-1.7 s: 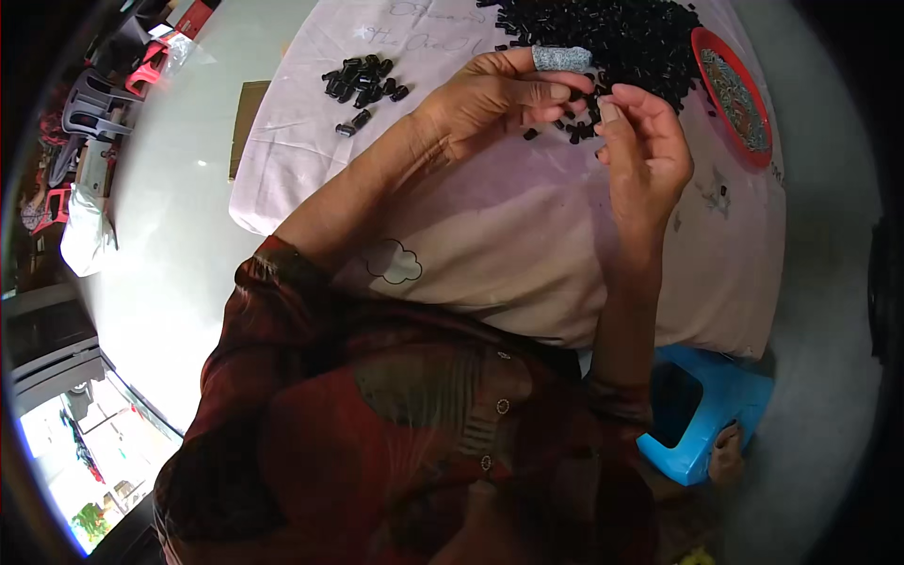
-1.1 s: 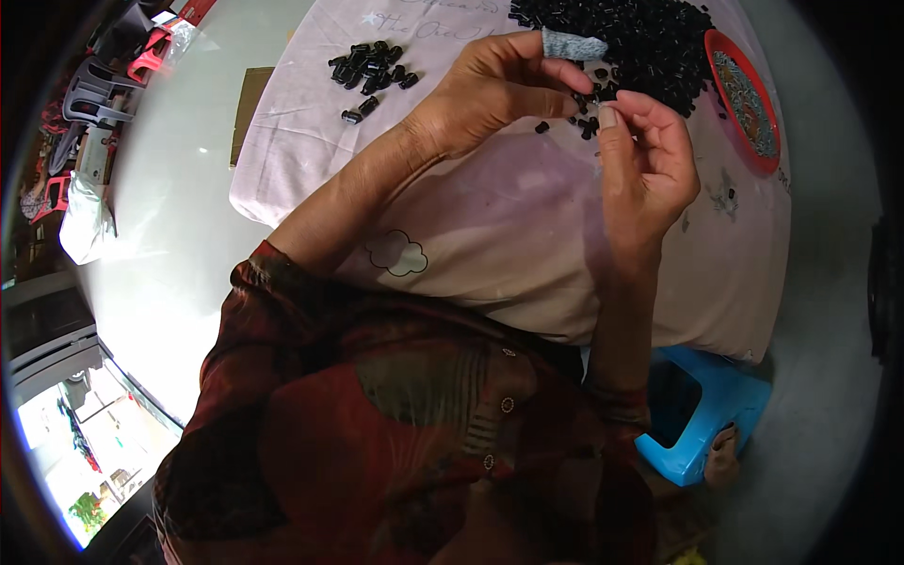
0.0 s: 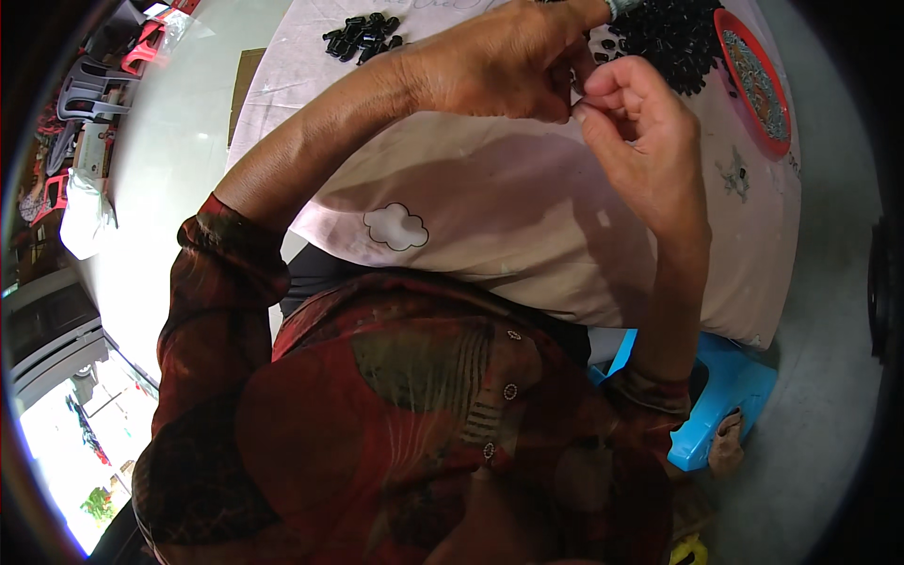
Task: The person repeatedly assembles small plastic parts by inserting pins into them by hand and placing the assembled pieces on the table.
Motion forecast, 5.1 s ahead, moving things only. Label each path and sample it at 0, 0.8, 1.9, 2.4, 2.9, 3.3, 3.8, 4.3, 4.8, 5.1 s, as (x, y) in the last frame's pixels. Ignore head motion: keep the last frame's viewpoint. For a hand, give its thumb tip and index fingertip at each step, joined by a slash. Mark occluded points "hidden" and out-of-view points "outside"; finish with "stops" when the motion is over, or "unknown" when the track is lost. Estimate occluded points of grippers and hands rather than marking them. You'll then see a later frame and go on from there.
small black plastic insert: hidden (579, 122) (640, 94) (635, 72) (628, 67) (606, 61) (586, 82) (577, 77) hidden hidden
black plastic shell: hidden hidden hidden (574, 51) (580, 62) (590, 65) (573, 76) (572, 65) (567, 88) (546, 110)
left hand: (581, 97)/(629, 25) (570, 122)/(566, 120) (547, 46)/(557, 40) (561, 48)/(571, 38) (567, 64)/(578, 53) (576, 70)/(586, 55) (563, 63)/(569, 57) (559, 49)/(559, 69) (561, 73)/(555, 95) (541, 111)/(525, 120)
right hand: (587, 108)/(588, 82) (591, 131)/(592, 117) (649, 107)/(635, 87) (647, 77)/(628, 58) (631, 71)/(624, 52) (609, 72)/(615, 55) (591, 89)/(589, 73) (575, 86)/(588, 69) (556, 100)/(573, 72) (528, 121)/(555, 115)

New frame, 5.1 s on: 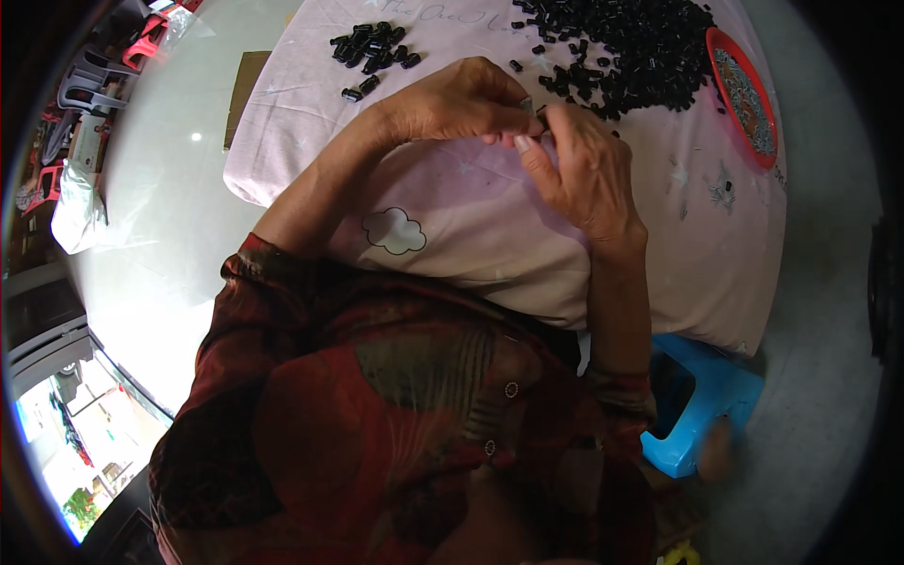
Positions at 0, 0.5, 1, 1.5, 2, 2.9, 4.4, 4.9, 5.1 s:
black plastic shell: (542, 124) (517, 142) hidden hidden hidden hidden hidden hidden hidden
small black plastic insert: hidden hidden hidden hidden hidden (572, 78) (547, 108) (656, 102) (687, 103)
left hand: (538, 125)/(523, 133) (516, 135)/(498, 149) (442, 53)/(440, 52) (517, 81)/(523, 69) (535, 77)/(537, 73) (563, 68)/(564, 77) (540, 104)/(541, 108) (616, 63)/(615, 55) (600, 66)/(597, 54)
right hand: (526, 134)/(550, 129) (509, 141)/(530, 141) (661, 140)/(669, 129) (732, 181)/(736, 173) (721, 174)/(725, 164) (679, 129)/(678, 124) (553, 116)/(551, 112) (675, 110)/(670, 88) (697, 111)/(688, 88)

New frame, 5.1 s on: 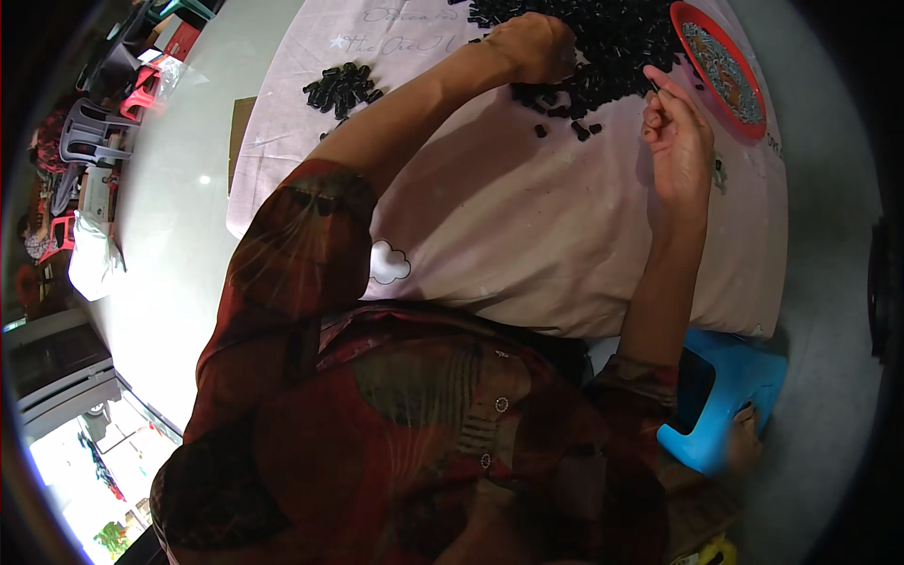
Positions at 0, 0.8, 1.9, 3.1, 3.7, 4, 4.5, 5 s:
small black plastic insert: (654, 86) (571, 72) (551, 99) hidden hidden hidden hidden hidden
black plastic shell: hidden (553, 77) (552, 87) (502, 164) (489, 165) (488, 164) (428, 126) (369, 94)
left hand: (564, 67)/(561, 55) (535, 72)/(538, 82) (536, 86)/(541, 87) (499, 154)/(484, 169) (479, 156)/(461, 175) (478, 158)/(460, 173) (425, 106)/(423, 106) (515, 126)/(516, 108)
right hand: (666, 92)/(653, 70) (579, 78)/(580, 73) (559, 103)/(553, 87) (480, 170)/(509, 159) (466, 173)/(496, 158) (470, 168)/(492, 159) (576, 153)/(590, 138) (638, 120)/(636, 112)

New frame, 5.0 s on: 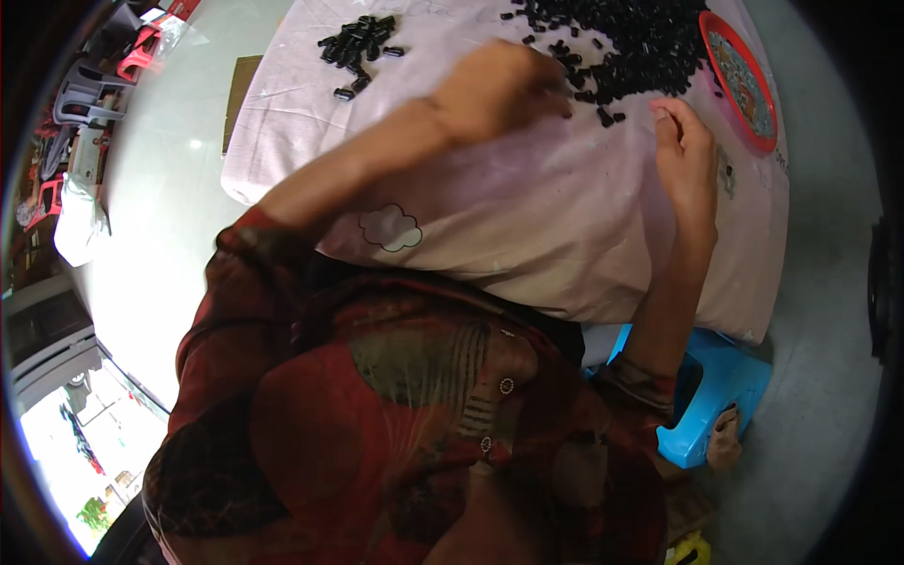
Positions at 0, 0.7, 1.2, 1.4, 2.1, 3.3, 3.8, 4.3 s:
small black plastic insert: hidden (593, 98) (575, 122) (567, 120) (657, 109) (663, 105) (675, 122) hidden
left hand: (544, 102)/(547, 85) (578, 99)/(583, 90) (571, 121)/(575, 108) (567, 120)/(565, 103) (527, 53)/(534, 47) (606, 103)/(620, 75) (614, 54)/(620, 42) (594, 26)/(591, 33)
right hand: (665, 116)/(662, 109) (606, 106)/(605, 92) (588, 119)/(600, 113) (578, 118)/(584, 106) (656, 113)/(659, 107) (667, 111)/(668, 99) (680, 126)/(682, 121) (654, 145)/(651, 143)

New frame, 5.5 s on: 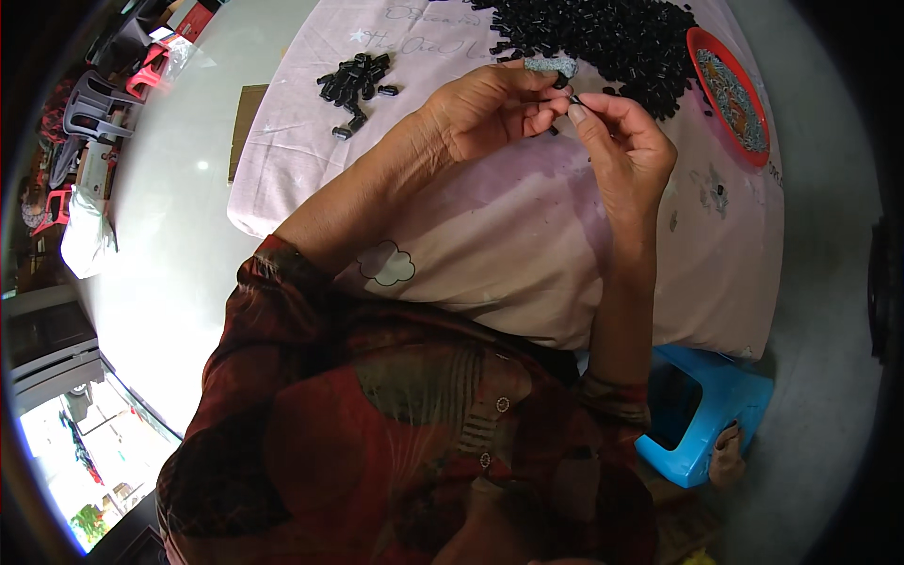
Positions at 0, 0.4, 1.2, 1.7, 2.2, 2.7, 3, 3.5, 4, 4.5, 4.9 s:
black plastic shell: (559, 81) (564, 84) (517, 137) (498, 166) (486, 151) hidden hidden hidden hidden hidden hidden
left hand: (551, 73)/(556, 84) (554, 79)/(560, 79) (510, 130)/(508, 139) (496, 157)/(482, 175) (476, 142)/(465, 156) (409, 80)/(408, 64) (520, 84)/(521, 78) (548, 73)/(558, 72) (534, 91)/(542, 87) (556, 127)/(551, 115) (564, 112)/(566, 103)
right hand: (577, 106)/(582, 94) (573, 102)/(580, 88) (511, 148)/(518, 111) (485, 171)/(509, 165) (499, 160)/(514, 149) (611, 121)/(619, 103) (688, 176)/(695, 172) (691, 162)/(697, 159) (635, 120)/(634, 116) (624, 123)/(621, 116) (599, 121)/(595, 110)

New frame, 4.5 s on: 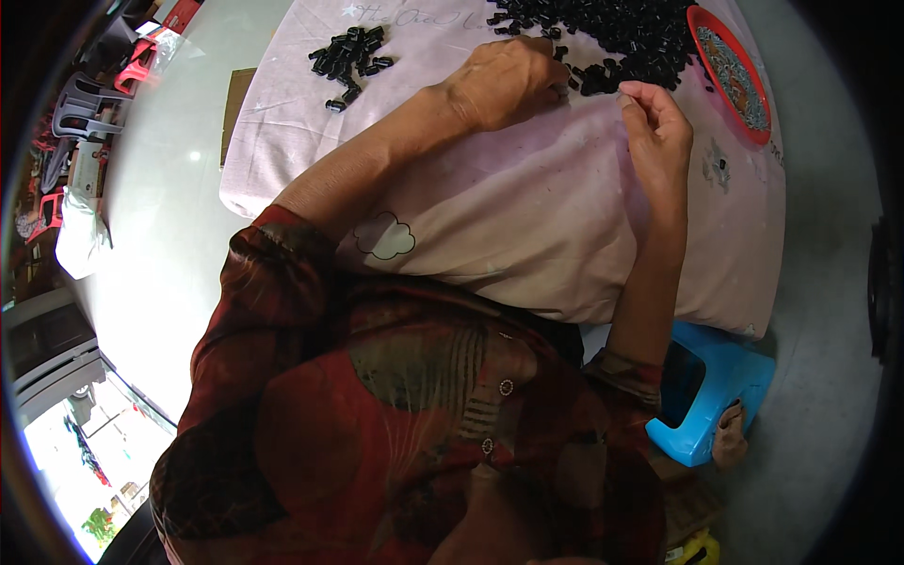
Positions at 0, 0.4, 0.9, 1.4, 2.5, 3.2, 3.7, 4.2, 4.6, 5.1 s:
small black plastic insert: hidden (574, 82) (574, 94) (565, 101) (612, 82) (579, 84) hidden hidden hidden hidden
black plastic shell: hidden hidden hidden hidden (559, 52) (573, 65) (574, 91) (541, 131) (517, 147) (509, 150)
left hand: (556, 97)/(551, 86) (564, 82)/(567, 73) (568, 94)/(574, 80) (560, 105)/(563, 89) (551, 53)/(555, 60) (561, 56)/(563, 71) (569, 79)/(560, 94) (539, 129)/(520, 140) (510, 141)/(486, 152) (505, 139)/(485, 155)
right hand: (626, 95)/(623, 88) (601, 91)/(597, 79) (589, 98)/(593, 81) (574, 102)/(572, 87) (615, 90)/(617, 73) (579, 96)/(586, 76) (567, 106)/(580, 71) (526, 135)/(547, 114) (503, 151)/(528, 145) (500, 152)/(519, 148)

